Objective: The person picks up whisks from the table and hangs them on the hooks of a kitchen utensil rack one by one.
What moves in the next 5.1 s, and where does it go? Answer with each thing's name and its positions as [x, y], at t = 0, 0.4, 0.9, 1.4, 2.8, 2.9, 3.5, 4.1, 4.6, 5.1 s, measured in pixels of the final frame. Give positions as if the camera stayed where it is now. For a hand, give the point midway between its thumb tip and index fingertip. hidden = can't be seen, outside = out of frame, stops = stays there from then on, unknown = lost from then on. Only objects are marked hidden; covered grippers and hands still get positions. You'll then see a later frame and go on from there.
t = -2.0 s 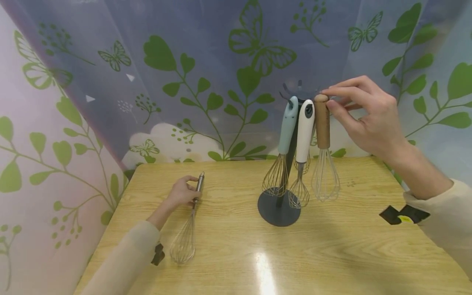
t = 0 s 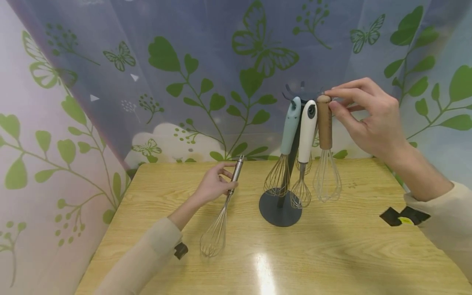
stainless steel whisk: [226, 204] [230, 198] [240, 189] [247, 178] [259, 147] [260, 146] [263, 144] [269, 147] [269, 142] [272, 138]
left hand: [238, 173] [242, 169] [249, 160] [253, 152] [265, 125] [266, 124] [271, 123] [276, 127] stops

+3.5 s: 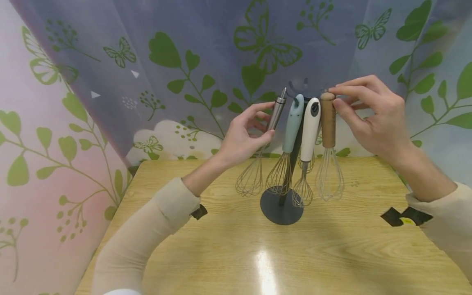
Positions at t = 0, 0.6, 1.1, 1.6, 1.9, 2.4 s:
stainless steel whisk: [265, 143] [270, 145] [271, 140] [273, 137] [275, 134] hidden

